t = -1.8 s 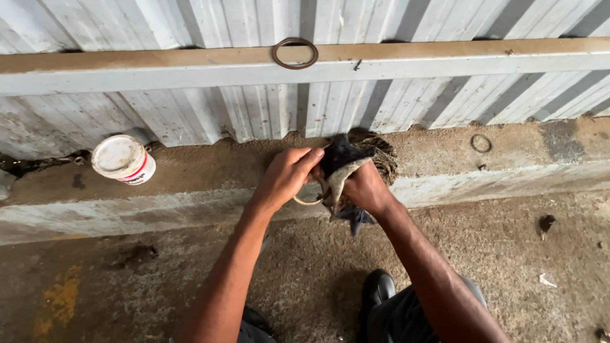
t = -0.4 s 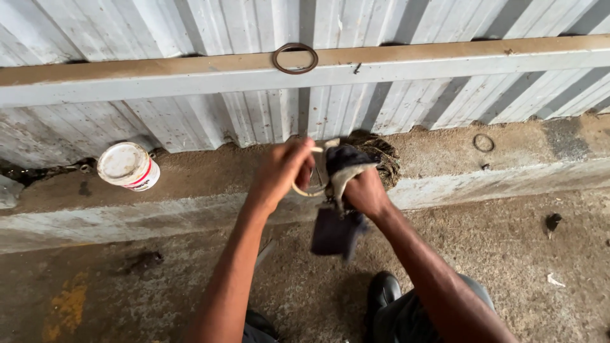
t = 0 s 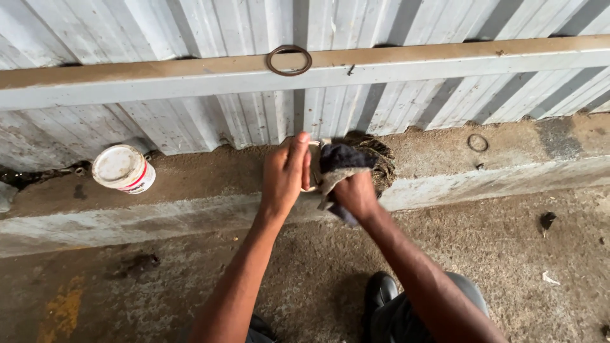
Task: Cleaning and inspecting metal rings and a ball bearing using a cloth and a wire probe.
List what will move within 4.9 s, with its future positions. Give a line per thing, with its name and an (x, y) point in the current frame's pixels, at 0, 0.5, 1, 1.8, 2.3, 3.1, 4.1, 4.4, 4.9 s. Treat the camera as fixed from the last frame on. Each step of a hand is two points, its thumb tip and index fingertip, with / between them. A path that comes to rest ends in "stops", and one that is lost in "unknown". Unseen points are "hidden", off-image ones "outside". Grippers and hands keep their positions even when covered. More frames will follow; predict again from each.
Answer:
brass-colored metal ring: (313, 167) (295, 156) (314, 158) (311, 166) hidden hidden (316, 158) (316, 146) (320, 165)
navy and beige cloth: (340, 176) (322, 197) (344, 172) (334, 178) (331, 172) (338, 164) (339, 160) (332, 173) (342, 157)
left hand: (298, 140)/(309, 166) (277, 143)/(295, 166) (300, 151)/(314, 167) (293, 149)/(304, 171) (298, 145)/(306, 175) (313, 151)/(318, 148) (313, 155)/(312, 139) (311, 153)/(310, 131) (312, 148)/(323, 147)
right hand: (333, 163)/(324, 165) (320, 183)/(314, 186) (343, 161)/(336, 162) (328, 171)/(323, 169) (321, 174)/(316, 172) (325, 166)/(321, 162) (338, 154)/(327, 152) (339, 167)/(329, 169) (339, 153)/(331, 153)

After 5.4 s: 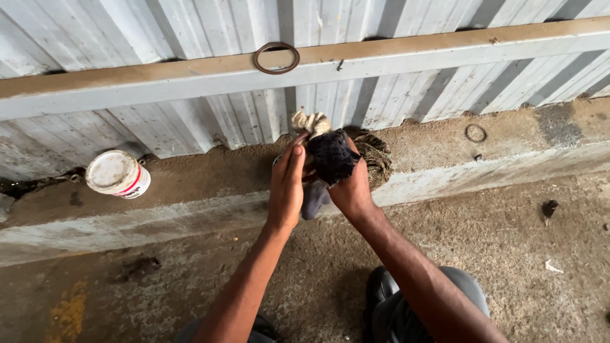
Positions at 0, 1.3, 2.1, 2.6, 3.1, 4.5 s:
brass-colored metal ring: (307, 157) (289, 153) (288, 154) (280, 155) (294, 162) (309, 161)
navy and beige cloth: (326, 160) (312, 177) (312, 185) (313, 187) (333, 173) (328, 192)
left hand: (298, 148)/(308, 134) (276, 148)/(289, 129) (269, 135)/(291, 128) (265, 134)/(285, 127) (274, 140)/(294, 129) (303, 151)/(307, 139)
right hand: (319, 163)/(318, 150) (308, 189)/(304, 178) (307, 178)/(301, 165) (309, 182)/(312, 172) (350, 139)/(335, 139) (331, 172)/(326, 171)

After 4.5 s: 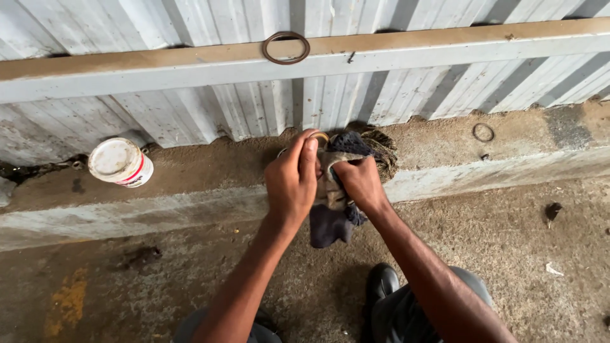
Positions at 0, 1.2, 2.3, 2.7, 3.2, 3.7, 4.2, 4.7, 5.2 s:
brass-colored metal ring: (317, 152) (293, 149) (305, 184) (300, 160) (301, 154) (302, 156) (281, 145) (294, 149) (311, 164)
navy and beige cloth: (334, 186) (326, 205) (329, 199) (322, 181) (316, 201) (319, 185) (314, 202) (318, 182) (339, 194)
left hand: (312, 143)/(316, 130) (277, 134)/(295, 140) (311, 150)/(311, 168) (286, 133)/(297, 146) (282, 134)/(298, 144) (283, 134)/(298, 152) (254, 130)/(274, 144) (271, 137)/(292, 150) (299, 141)/(308, 162)
right hand: (338, 166)/(332, 165) (331, 169)/(321, 170) (334, 166)/(327, 178) (328, 167)/(318, 179) (331, 172)/(325, 175) (326, 172)/(314, 179) (327, 163)/(316, 165) (322, 163)/(314, 162) (335, 160)/(329, 162)

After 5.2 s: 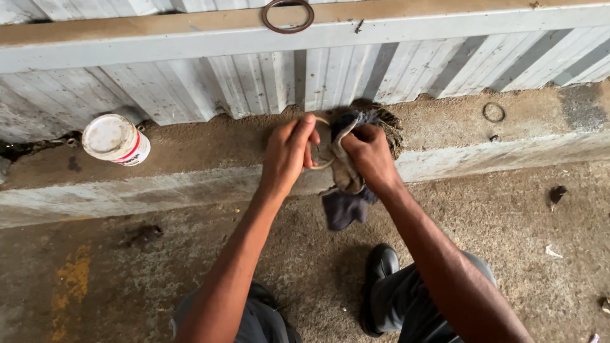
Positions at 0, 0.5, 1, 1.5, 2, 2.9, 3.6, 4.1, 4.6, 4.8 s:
brass-colored metal ring: (318, 143) (324, 156) (315, 129) (318, 110) (322, 124) (322, 138) (324, 175) (315, 111) (338, 22) (338, 20)
navy and beige cloth: (346, 174) (358, 145) (367, 151) (354, 154) (357, 157) (349, 167) (337, 156) (358, 159) (361, 148) (364, 148)
left hand: (306, 117)/(315, 140) (318, 126)/(323, 156) (286, 107)/(314, 122) (283, 106)/(311, 101) (292, 109)/(315, 117) (311, 120)/(320, 119) (321, 150)/(327, 158) (293, 103)/(308, 99) (331, 29)/(325, 17) (337, 32)/(330, 23)
right hand: (343, 139)/(337, 141) (381, 111)/(364, 112) (381, 117)/(364, 109) (377, 114)/(359, 108) (371, 118)/(358, 116) (356, 138)/(345, 121) (344, 151)/(337, 145) (386, 104)/(365, 100) (383, 100)/(366, 96) (385, 100)/(365, 95)

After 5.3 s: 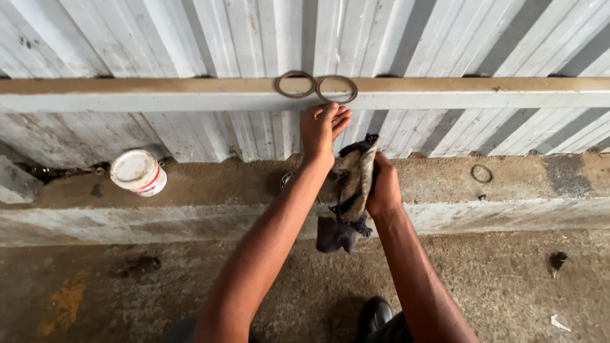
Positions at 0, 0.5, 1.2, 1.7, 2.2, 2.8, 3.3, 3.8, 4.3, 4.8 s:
navy and beige cloth: (351, 192) (348, 195) (324, 216) (343, 236) (363, 257) stops
olive patterned rag: (368, 182) (368, 182) (368, 182) (363, 186) (335, 190) (333, 182) (304, 211) (281, 221) (349, 155) (351, 187)
left hand: (334, 105)/(333, 106) (314, 147)/(315, 151) (324, 200)/(328, 200) (315, 189)/(325, 195) (288, 172)/(316, 172) (331, 188)/(333, 177) (306, 203)/(310, 195) (284, 202)/(295, 200) (288, 190)/(288, 175) (242, 194)/(238, 190)
right hand: (373, 155)/(357, 147) (374, 156)/(359, 149) (334, 214)/(326, 201) (357, 198)/(375, 171) (350, 175)/(341, 181) (341, 196)/(323, 176) (312, 179)/(311, 160) (289, 195)/(291, 178) (382, 149)/(397, 124) (272, 175)/(265, 171)

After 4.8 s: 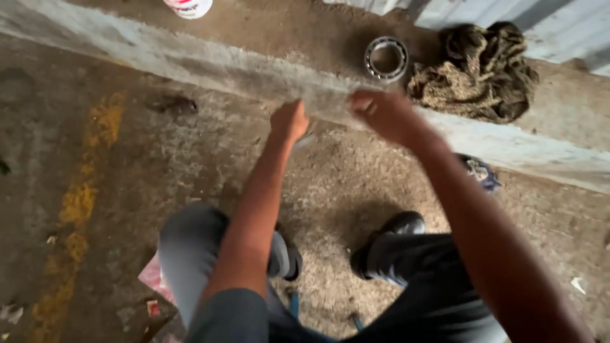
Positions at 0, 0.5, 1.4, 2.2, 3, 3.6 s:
flat metal strip: (304, 142) (304, 142) (306, 96) (367, 113) (425, 100) (383, 96)
white tub with red label: (188, 6) (188, 6) (188, 6) (188, 6) (282, 96) (345, 87)
left hand: (303, 116)/(299, 111) (263, 171)/(260, 168) (303, 125)/(304, 126) (317, 107)/(312, 104) (294, 97)/(248, 70) (344, 93)/(310, 70)
right hand: (358, 102)/(349, 95) (308, 150)/(301, 146) (314, 110)/(306, 116) (381, 118)/(370, 117) (390, 127)/(383, 131) (348, 122)/(343, 118)

